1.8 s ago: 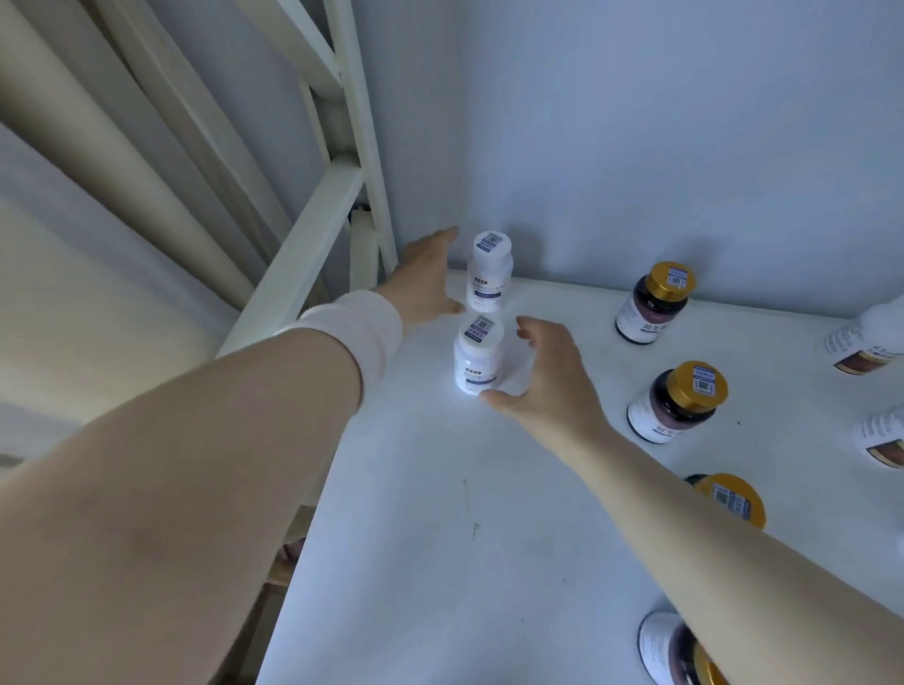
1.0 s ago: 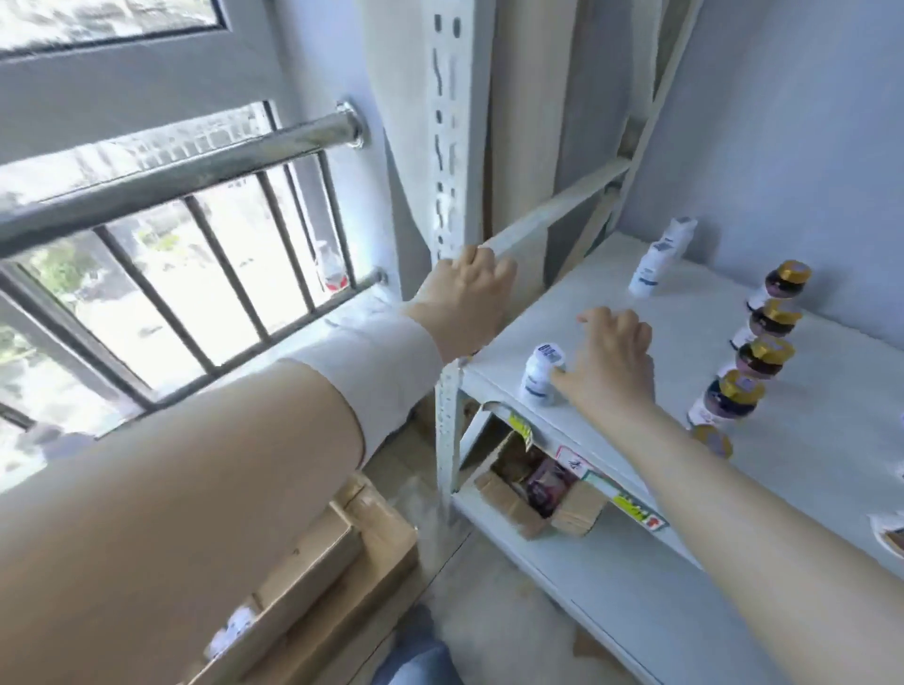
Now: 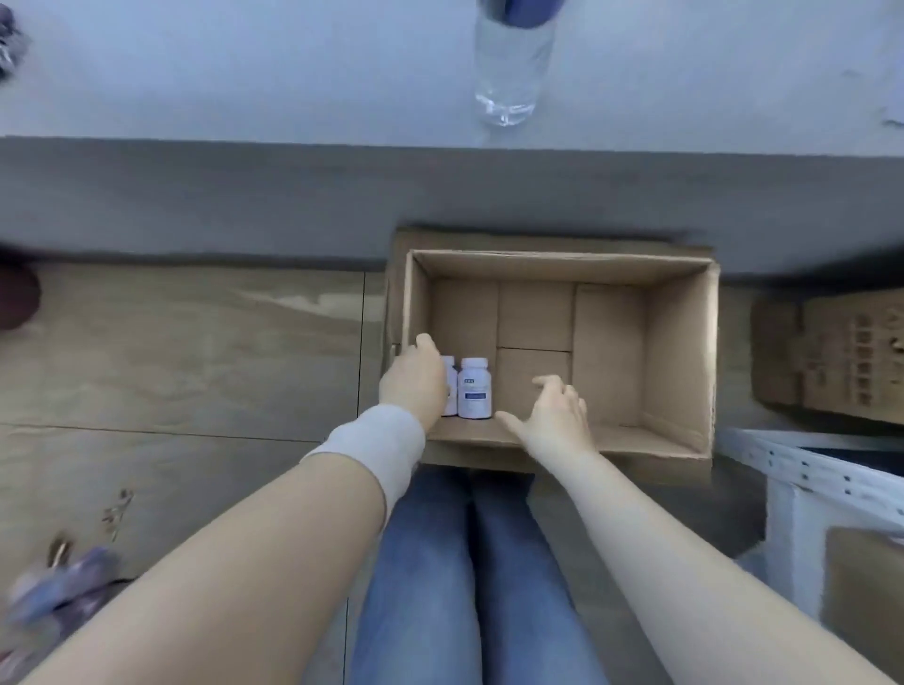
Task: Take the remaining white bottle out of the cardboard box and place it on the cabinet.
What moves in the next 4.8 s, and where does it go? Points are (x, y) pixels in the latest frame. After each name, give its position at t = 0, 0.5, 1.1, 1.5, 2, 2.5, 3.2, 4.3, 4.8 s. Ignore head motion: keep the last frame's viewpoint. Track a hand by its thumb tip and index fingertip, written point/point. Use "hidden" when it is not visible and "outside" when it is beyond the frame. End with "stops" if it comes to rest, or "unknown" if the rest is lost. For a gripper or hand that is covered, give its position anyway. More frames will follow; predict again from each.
white bottle with blue label: (475, 387) (476, 389) (567, 377) outside hidden hidden hidden hidden hidden
white bottle with blue label: (446, 386) (464, 385) (489, 385) (881, 552) hidden hidden hidden hidden hidden
left hand: (430, 381)/(426, 357) (445, 362)/(441, 350) (511, 376)/(491, 347) outside/(874, 387) unknown
right hand: (497, 411)/(539, 380) (460, 395)/(487, 380) (549, 380)/(561, 377) outside unknown

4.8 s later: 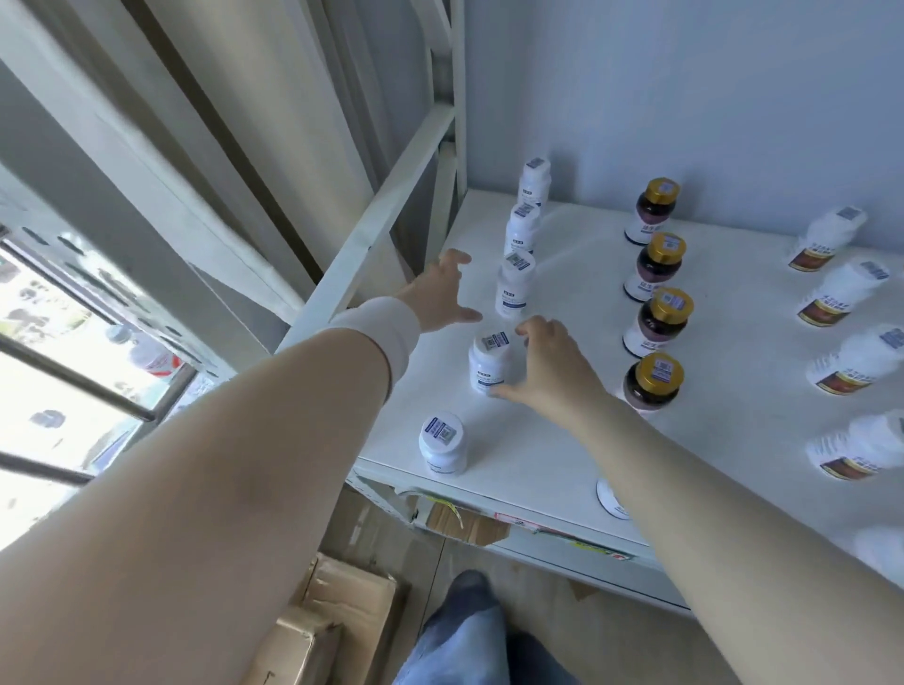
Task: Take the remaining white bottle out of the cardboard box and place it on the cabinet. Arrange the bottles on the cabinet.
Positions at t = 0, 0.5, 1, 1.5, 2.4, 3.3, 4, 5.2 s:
white bottle with blue label: (521, 229) (521, 229) (521, 229) (521, 229) (521, 229) (502, 229) hidden (500, 218)
white bottle with blue label: (514, 284) (513, 278) (494, 281) stops
dark bottle with gold cap: (655, 267) (655, 267) (655, 267) (655, 267) (655, 267) (655, 267) (655, 267) (658, 248)
left hand: (482, 316)/(465, 261) (526, 309)/(513, 262) (502, 302)/(491, 266) (472, 310)/(472, 259) (540, 190)/(533, 152) (538, 182)/(525, 159) (624, 210)/(633, 161) (671, 202)/(662, 180)
right hand: (485, 389)/(520, 327) (474, 382)/(500, 343) (468, 382)/(490, 346) (503, 370)/(525, 312) (510, 260)/(538, 224) (493, 254)/(520, 221) (789, 271)/(807, 210) (641, 269)/(658, 239)

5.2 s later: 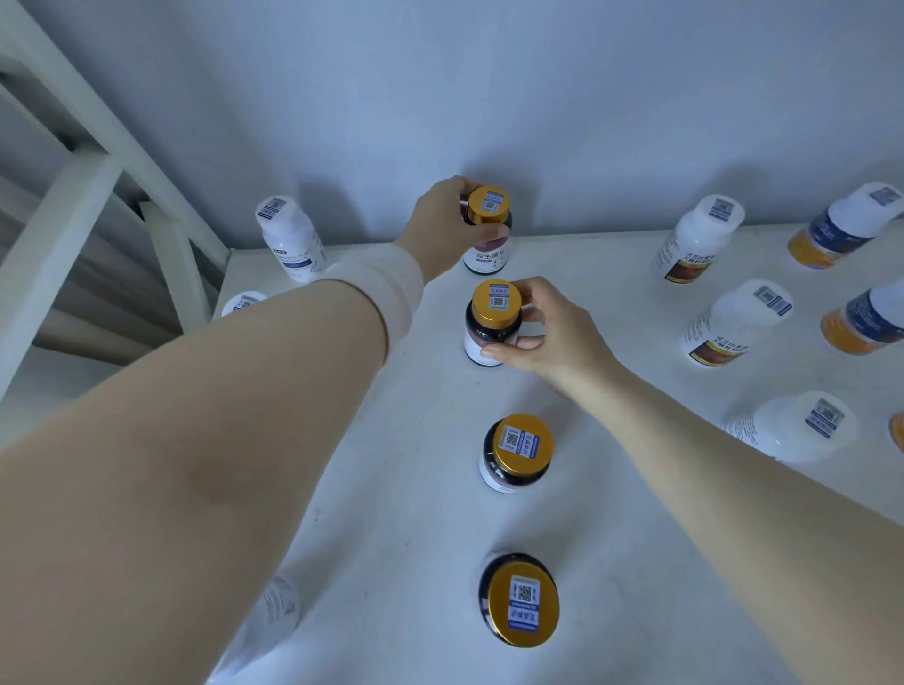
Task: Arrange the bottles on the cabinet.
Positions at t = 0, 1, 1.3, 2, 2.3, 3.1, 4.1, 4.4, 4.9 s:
dark bottle with gold cap: (516, 452) (516, 452) (516, 452) (482, 447) stops
dark bottle with gold cap: (518, 599) (518, 599) (518, 599) (508, 585) (504, 582) (520, 595) stops
left hand: (503, 229)/(486, 195) (396, 416)/(399, 321) (499, 502)/(480, 396) (506, 462)/(488, 401) (508, 460)/(487, 401) (597, 440)/(617, 323) (698, 270)/(663, 209) (719, 250)/(684, 207) (705, 234)/(690, 202)
right hand: (481, 348)/(495, 293) (650, 516)/(629, 404) (571, 670)/(570, 525) (482, 621)/(510, 534) (479, 617)/(504, 526) outside (767, 368)/(779, 296) (704, 350)/(730, 293) (712, 340)/(720, 285)

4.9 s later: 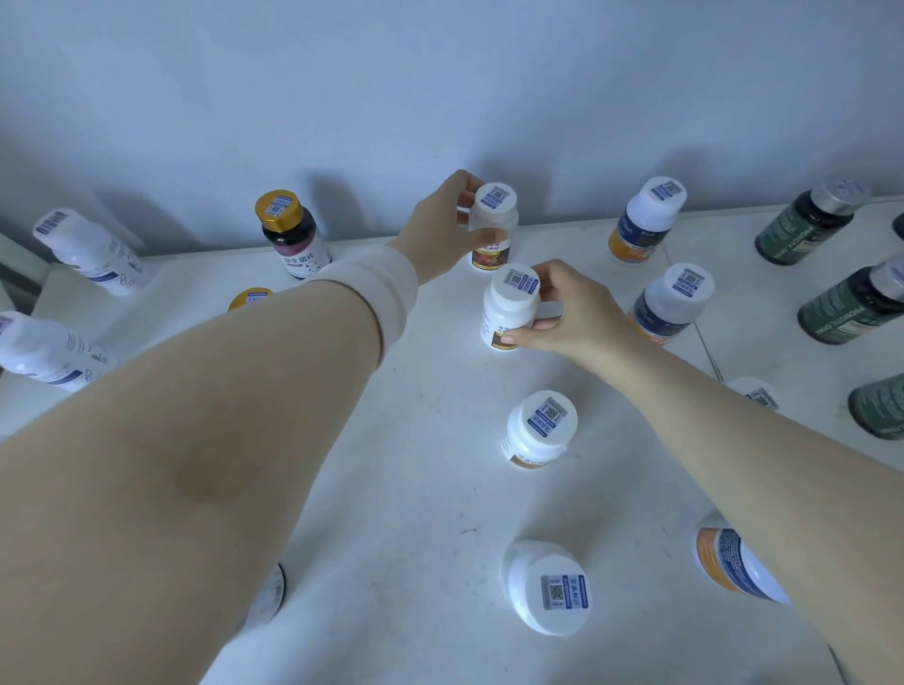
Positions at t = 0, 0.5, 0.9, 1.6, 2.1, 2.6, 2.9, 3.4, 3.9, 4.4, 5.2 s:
white bottle with brown label: (538, 429) (538, 429) (538, 429) (537, 436) (514, 430) (525, 435) stops
white bottle with brown label: (548, 586) (548, 586) (548, 586) (541, 581) (535, 565) (539, 576) stops
white bottle with blue and orange label: (670, 302) (670, 302) (670, 302) (670, 302) (670, 302) (670, 302) (670, 302) (670, 302) (659, 305) (660, 293) (664, 281)
left hand: (503, 233)/(486, 201) (481, 254)/(443, 184) (418, 392)/(404, 317) (569, 478)/(529, 379) (534, 441)/(508, 387) (603, 403)/(574, 304) (652, 377)/(638, 279) (634, 295)/(612, 229) (658, 233)/(633, 188) (657, 226)/(627, 184) (629, 424)/(634, 337)
right hand: (501, 339)/(513, 283) (551, 335)/(564, 259) (687, 456)/(665, 391) (530, 638)/(566, 521) (519, 609)/(541, 521) (758, 511)/(781, 400) outside (785, 352)/(780, 278) (642, 336)/(655, 285) (642, 329)/(650, 278) outside

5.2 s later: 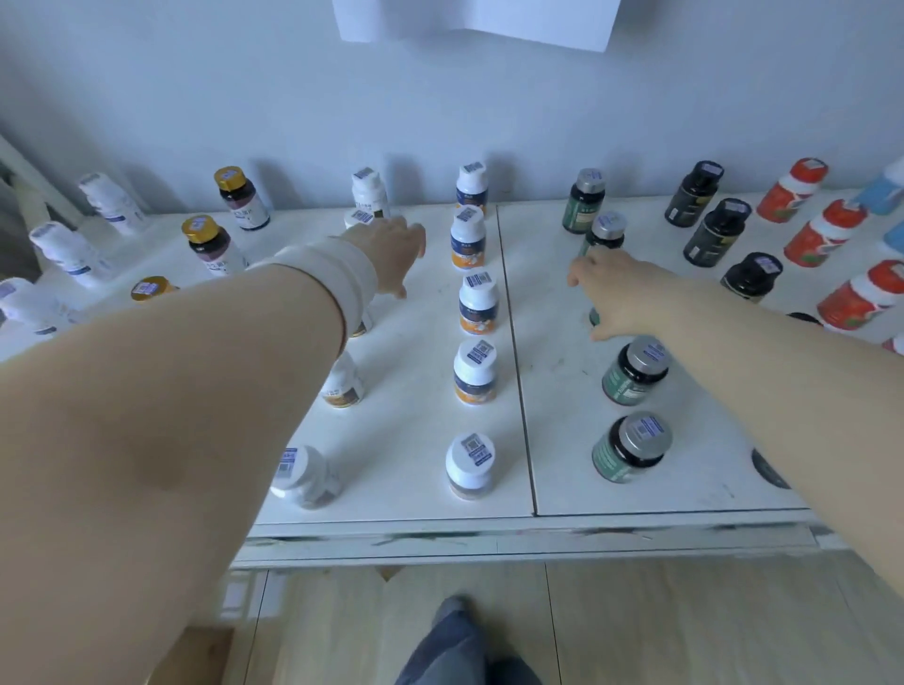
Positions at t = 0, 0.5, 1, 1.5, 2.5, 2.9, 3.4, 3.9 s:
green bottle with silver cap: (583, 201) (583, 201) (583, 201) (583, 201) (583, 201) (585, 198) (581, 191) (598, 182)
left hand: (402, 290)/(413, 242) (486, 316)/(477, 260) (463, 306)/(455, 276) (483, 274)/(470, 223) (576, 225)/(561, 186) (589, 212)/(572, 187) (585, 207)/(569, 178) (553, 233)/(553, 188)
right hand: (589, 336)/(573, 277) (462, 405)/(476, 339) (456, 392)/(476, 347) (508, 359)/(521, 302) (642, 265)/(643, 219) (585, 263)/(592, 228) (582, 261)/(582, 229) (681, 266)/(671, 221)

